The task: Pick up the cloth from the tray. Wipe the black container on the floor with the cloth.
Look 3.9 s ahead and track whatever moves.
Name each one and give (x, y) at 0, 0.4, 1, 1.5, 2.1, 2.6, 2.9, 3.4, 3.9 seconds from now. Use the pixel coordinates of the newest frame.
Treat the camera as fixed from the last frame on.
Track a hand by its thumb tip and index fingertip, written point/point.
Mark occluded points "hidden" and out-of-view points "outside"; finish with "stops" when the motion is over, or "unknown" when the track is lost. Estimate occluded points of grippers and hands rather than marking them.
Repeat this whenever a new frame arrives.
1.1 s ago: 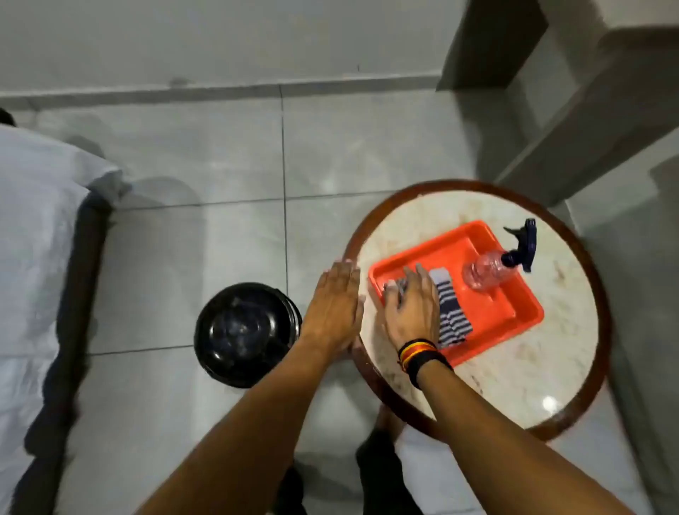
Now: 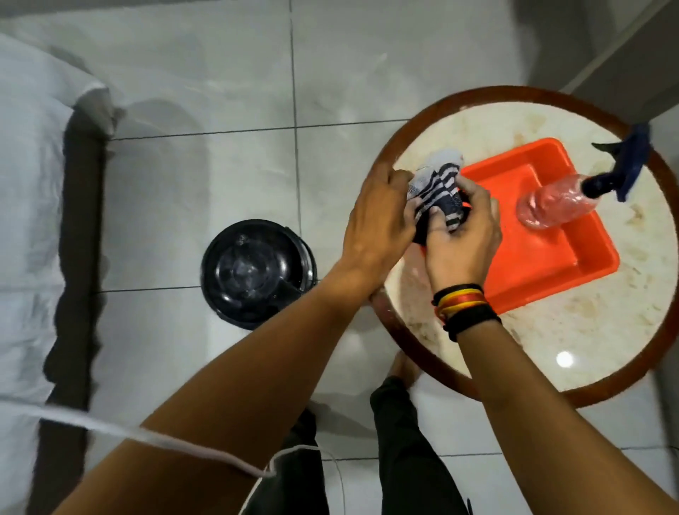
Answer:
striped cloth: (438, 194) (266, 259) (247, 276) (265, 255) (250, 239) (271, 254) (250, 261) (279, 289) (280, 289)
left hand: (414, 197)/(410, 178) (253, 272)/(241, 258) (262, 301)/(209, 275) (270, 313)/(214, 274) (267, 315)/(213, 274) (269, 314)/(214, 274) (270, 312)/(212, 275) (266, 313)/(214, 274) (216, 265)/(250, 233)
right hand: (441, 219)/(457, 184) (285, 264)/(277, 240) (256, 285)/(255, 257) (250, 263)/(263, 236) (230, 247)/(234, 223) (261, 271)/(265, 247) (239, 276)/(228, 255) (268, 311)/(260, 283) (273, 309)/(261, 284)

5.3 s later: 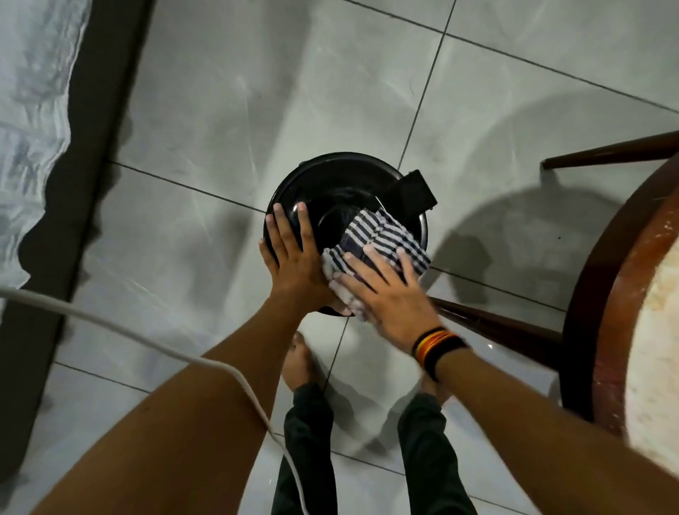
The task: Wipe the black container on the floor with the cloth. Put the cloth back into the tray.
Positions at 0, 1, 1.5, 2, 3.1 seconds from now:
striped cloth: (373, 255) (375, 256) (388, 277) (370, 257) outside
round black lidded container: (346, 234) (347, 229) (348, 230) (349, 237) outside
left hand: (361, 298)/(298, 207) (357, 297)/(293, 206) (359, 297)/(295, 208) (333, 289)/(298, 214) outside
right hand: (362, 300)/(343, 266) (348, 291)/(345, 249) (376, 292)/(404, 256) (365, 249)/(349, 225) outside

